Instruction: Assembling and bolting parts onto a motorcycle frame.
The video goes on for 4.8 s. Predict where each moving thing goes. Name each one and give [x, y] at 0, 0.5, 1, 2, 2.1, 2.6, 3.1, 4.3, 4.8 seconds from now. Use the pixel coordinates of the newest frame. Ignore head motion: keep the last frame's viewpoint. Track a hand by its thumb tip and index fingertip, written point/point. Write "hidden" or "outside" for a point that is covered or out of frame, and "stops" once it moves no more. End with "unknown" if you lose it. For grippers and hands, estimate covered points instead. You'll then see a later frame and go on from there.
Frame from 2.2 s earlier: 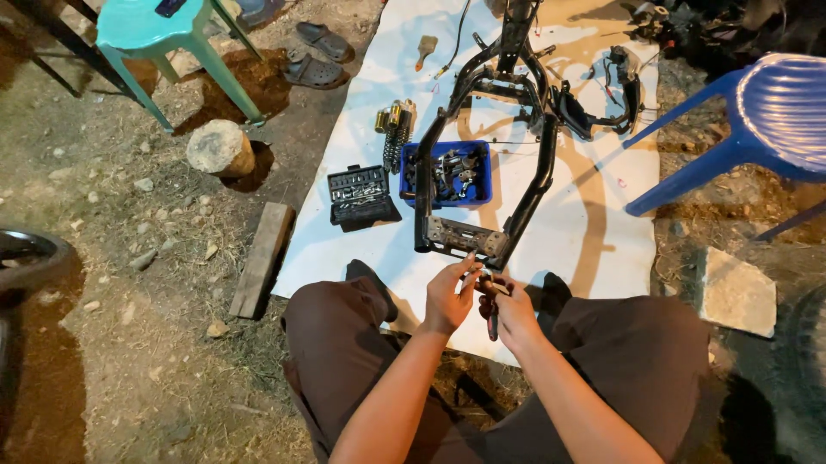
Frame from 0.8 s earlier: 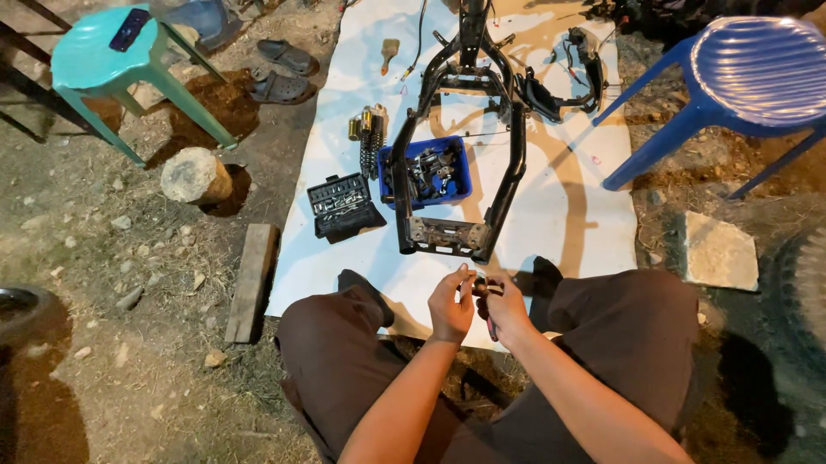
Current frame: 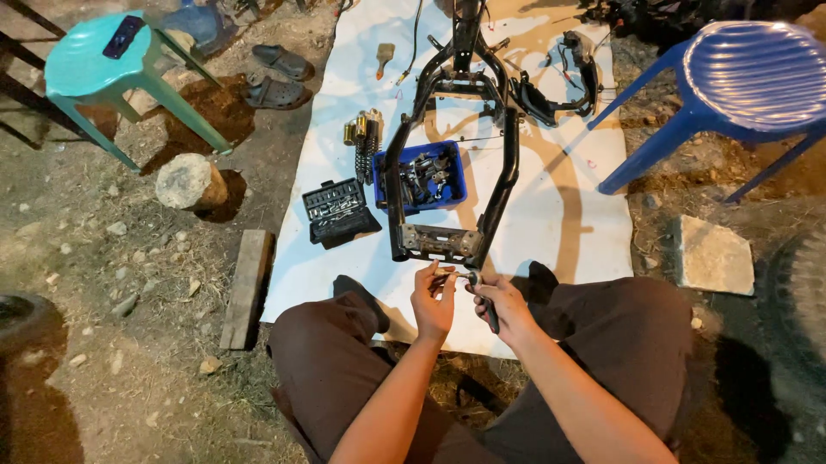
ratchet wrench with dark handle and extension bar: [487, 304] [476, 324] [473, 320] [455, 307] [454, 305] [452, 304] [454, 306] [467, 313] [487, 299]
small chrome socket: [447, 272] [458, 288] [452, 281] [439, 280] hidden hidden hidden hidden hidden
left hand: [451, 278]/[440, 263] [461, 283]/[462, 275] [455, 288]/[462, 274] [426, 273]/[428, 273] [430, 272]/[429, 272] [434, 271]/[429, 268] [436, 274]/[430, 269] [440, 275]/[443, 274] [440, 273]/[437, 267]
right hand: [478, 287]/[480, 281] [467, 303]/[461, 309] [462, 292]/[455, 300] [458, 279]/[450, 286] [459, 276]/[448, 284] [448, 277]/[443, 282] [451, 281]/[446, 285] [470, 292]/[465, 297] [476, 267]/[467, 271]

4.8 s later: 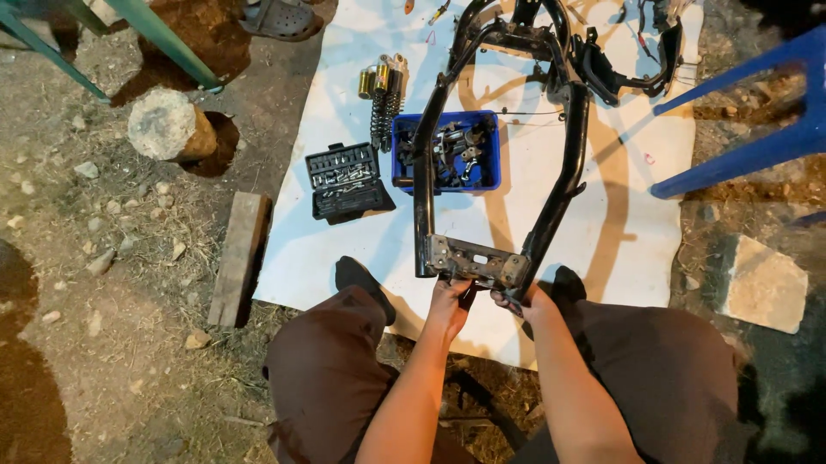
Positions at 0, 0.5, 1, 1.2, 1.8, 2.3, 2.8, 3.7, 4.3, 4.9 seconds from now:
ratchet wrench with dark handle and extension bar: [514, 307] [476, 315] [479, 314] [473, 317] [473, 323] stops
left hand: [469, 281]/[466, 274] [469, 281]/[470, 277] [468, 284]/[467, 278] [467, 284]/[467, 279] [458, 292]/[457, 289] [461, 293]/[452, 299] [460, 293]/[462, 289] [463, 291]/[462, 287] [461, 293]/[457, 299] [464, 295]/[461, 286]
right hand: [506, 270]/[495, 272] [470, 300]/[470, 279] [474, 289]/[468, 283] [481, 286]/[468, 287] [482, 303]/[479, 291] [488, 298]/[463, 294] [473, 295]/[457, 297] stops

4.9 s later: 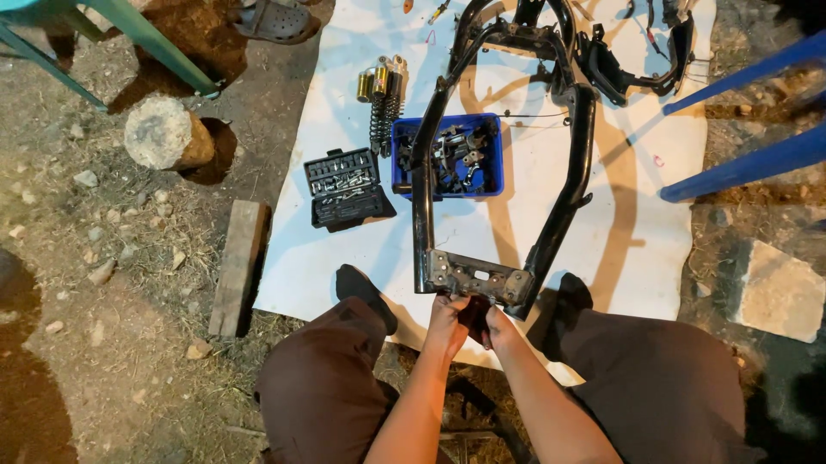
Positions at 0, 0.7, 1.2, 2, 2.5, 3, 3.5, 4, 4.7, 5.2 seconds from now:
ratchet wrench with dark handle and extension bar: [483, 327] [476, 326] [480, 337] [471, 393] [491, 415] [435, 388] [358, 249] [349, 200] [385, 185] [368, 179]
small chrome socket: hidden hidden [467, 298] [431, 329] [327, 354] [305, 255] [307, 207] [311, 170] hidden hidden
left hand: [469, 301]/[466, 292] [467, 298]/[466, 290] [460, 296]/[466, 301] [434, 325]/[436, 320] [311, 358]/[321, 343] [294, 262]/[306, 243] [310, 206]/[302, 198] [199, 226]/[213, 211] [200, 232]/[208, 219] [215, 232]/[222, 221]
right hand: [477, 298]/[462, 299] [476, 296]/[466, 297] [477, 309]/[474, 312] [450, 346]/[454, 362] [482, 357]/[488, 377] [414, 328]/[406, 343] [308, 198]/[319, 215] [311, 163]/[316, 170] [351, 180]/[360, 180] [330, 176]/[324, 169]

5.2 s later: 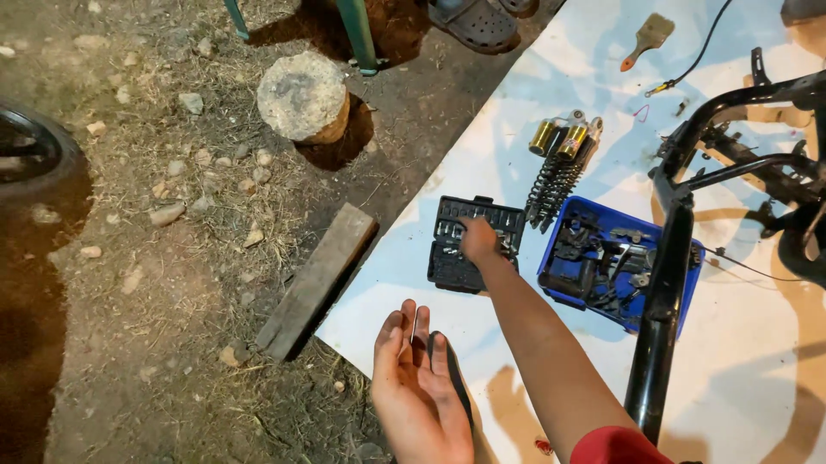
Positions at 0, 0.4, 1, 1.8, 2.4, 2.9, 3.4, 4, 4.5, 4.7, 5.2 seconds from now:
ratchet wrench with dark handle and extension bar: [508, 256] [506, 257] [519, 330] outside outside outside outside outside outside outside outside
small chrome socket: hidden hidden [502, 306] outside outside outside outside outside outside outside outside
left hand: [389, 334]/[396, 314] [382, 341]/[390, 322] [427, 358]/[430, 337] outside outside outside outside outside outside outside outside
right hand: [465, 232]/[461, 221] [467, 232]/[465, 228] [490, 305]/[504, 288] outside outside outside outside outside outside outside outside

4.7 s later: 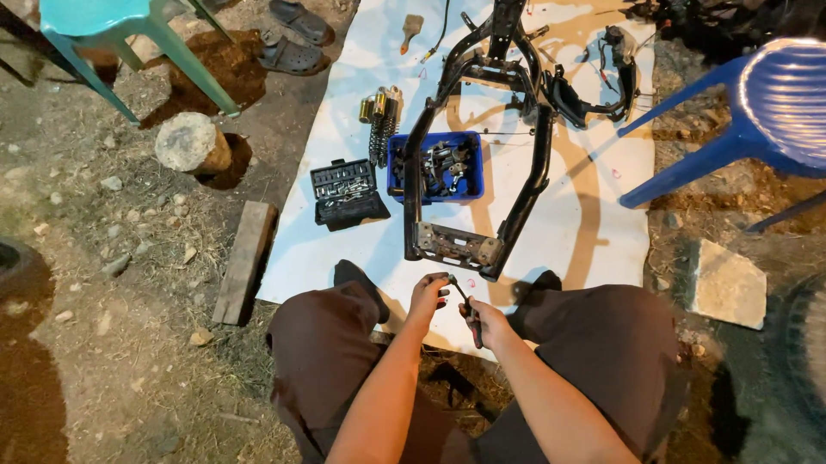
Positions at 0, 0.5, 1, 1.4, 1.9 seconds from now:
ratchet wrench with dark handle and extension bar: [474, 324] [467, 311] [464, 306] stops
left hand: [443, 279]/[447, 276] [439, 270]/[440, 267] stops
right hand: [471, 296]/[468, 300] [470, 283]/[465, 281] [470, 277]/[463, 278] [468, 275]/[463, 276] [461, 279]/[457, 276]

